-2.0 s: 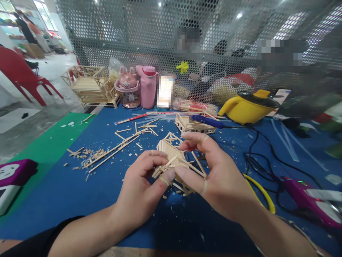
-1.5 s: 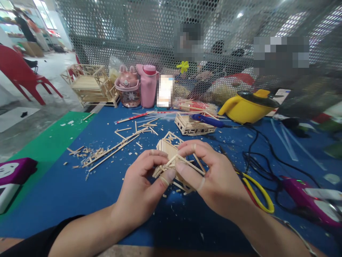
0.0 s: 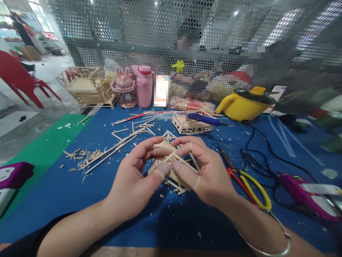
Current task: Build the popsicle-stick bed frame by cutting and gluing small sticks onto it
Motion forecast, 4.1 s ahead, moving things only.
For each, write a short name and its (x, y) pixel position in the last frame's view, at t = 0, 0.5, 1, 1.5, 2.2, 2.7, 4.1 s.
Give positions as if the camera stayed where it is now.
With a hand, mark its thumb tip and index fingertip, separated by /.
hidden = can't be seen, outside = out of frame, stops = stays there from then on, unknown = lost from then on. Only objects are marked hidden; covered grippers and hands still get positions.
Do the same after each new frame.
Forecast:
small wooden stick bed frame: (172, 160) (173, 160) (175, 159) (173, 162) (169, 164) (171, 164) (170, 167)
left hand: (168, 164)/(163, 140) (168, 161)/(165, 139) (164, 153)/(155, 138) (163, 158)/(154, 142) (158, 161)/(149, 145) (162, 163)/(152, 140) (147, 175)/(155, 145)
right hand: (174, 160)/(175, 163) (171, 160)/(171, 162) (170, 170)/(179, 134) (171, 162)/(174, 134) (170, 164)/(163, 139) (169, 160)/(168, 137) (167, 164)/(164, 143)

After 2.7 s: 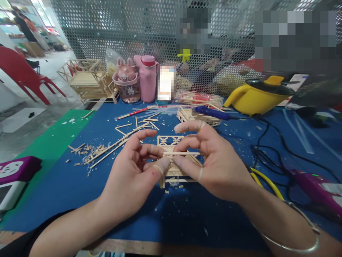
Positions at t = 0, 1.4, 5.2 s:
left hand: (168, 159)/(157, 135) (152, 172)/(161, 141) unknown
right hand: (175, 157)/(175, 131) (173, 160)/(170, 138) (180, 160)/(169, 139)

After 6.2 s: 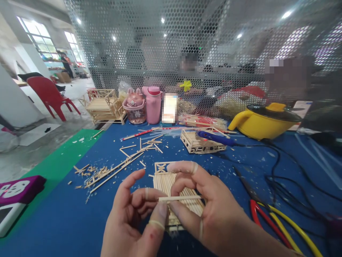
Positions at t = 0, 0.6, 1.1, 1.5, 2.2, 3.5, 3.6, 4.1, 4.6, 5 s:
small wooden stick bed frame: (175, 196) (178, 198) (182, 208) (168, 203) (167, 175) (176, 164) (176, 164) (174, 164) stops
thin wooden stick: hidden hidden (193, 187) (193, 187) (193, 187) (193, 187) (193, 187) (192, 200) (196, 202) (196, 203)
left hand: (168, 196)/(143, 170) (166, 193)/(142, 169) (165, 199)/(145, 170) (116, 204)/(126, 189) (154, 202)/(152, 191) (161, 182)/(167, 177) (161, 183)/(167, 179) (156, 185)/(164, 180) (147, 178)/(151, 175) (142, 173)/(139, 183)
right hand: (175, 199)/(170, 191) (196, 196)/(183, 162) unknown

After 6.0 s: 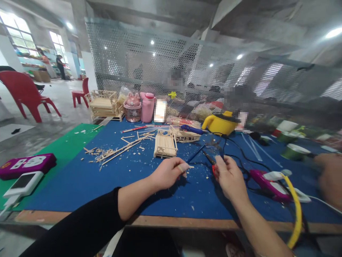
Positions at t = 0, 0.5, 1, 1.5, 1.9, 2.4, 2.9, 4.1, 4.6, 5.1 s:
blue-handled cutting pliers: (209, 151) (224, 159) (215, 159) (209, 159) hidden hidden hidden hidden (185, 165) (185, 165)
short wooden stick: (190, 167) (203, 184) (224, 238) (176, 180) (149, 165) hidden hidden (165, 152) (162, 147) (162, 147)
left hand: (187, 165)/(186, 173) (201, 184)/(200, 184) (219, 237)/(218, 235) (176, 178)/(175, 181) (146, 158)/(150, 155) (158, 155)/(160, 140) (159, 153)/(161, 136) (164, 154)/(160, 135) (164, 155)/(159, 130) (162, 153)/(158, 131)
right hand: (215, 156)/(215, 161) (221, 172)/(219, 183) unknown

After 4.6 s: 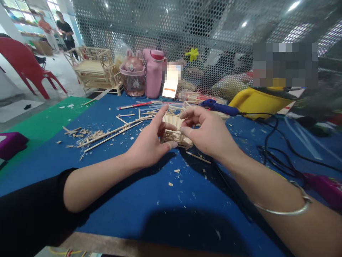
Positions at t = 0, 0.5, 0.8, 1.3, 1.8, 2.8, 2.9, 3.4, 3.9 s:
left hand: (176, 144)/(170, 104) (172, 140)/(168, 106) (171, 138)/(168, 107) (172, 138)/(169, 107) (174, 139)/(168, 105) (172, 140)/(167, 106) (171, 140)/(166, 106) (171, 139)/(164, 108) (171, 137)/(166, 108)
right hand: (184, 128)/(180, 119) (175, 128)/(172, 124) (173, 130)/(170, 124) (175, 136)/(165, 124) (171, 137)/(161, 118) (176, 134)/(177, 114) (177, 134)/(178, 115) (178, 134)/(178, 117) (176, 134)/(177, 118)

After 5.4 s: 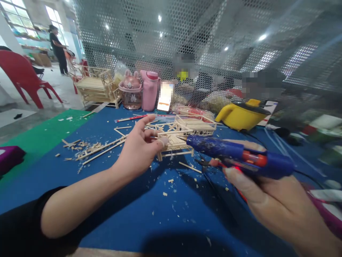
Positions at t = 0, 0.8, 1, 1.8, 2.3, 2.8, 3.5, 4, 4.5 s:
small wooden stick bed frame: (174, 141) (173, 144) (173, 144) (174, 139) (175, 145) (174, 147) (174, 146) (179, 147) (180, 149)
blue hot glue gun: (240, 155) (226, 149) (229, 149) (229, 139) (235, 154) (229, 168) (226, 168) (251, 120) (199, 117)
left hand: (168, 139)/(157, 117) (167, 141)/(157, 119) (168, 141)/(157, 118) (164, 137)/(154, 117) (166, 141)/(158, 119) (167, 143)/(161, 122) (168, 142)/(160, 121) (170, 145)/(162, 125) (166, 163)/(166, 134)
right hand: (225, 168)/(217, 145) (211, 159)/(203, 140) (214, 158)/(209, 139) (222, 147)/(206, 148) (218, 163)/(213, 147) (212, 174)/(211, 153) (211, 173)/(209, 153) (236, 127)/(229, 131) (200, 121)/(199, 116)

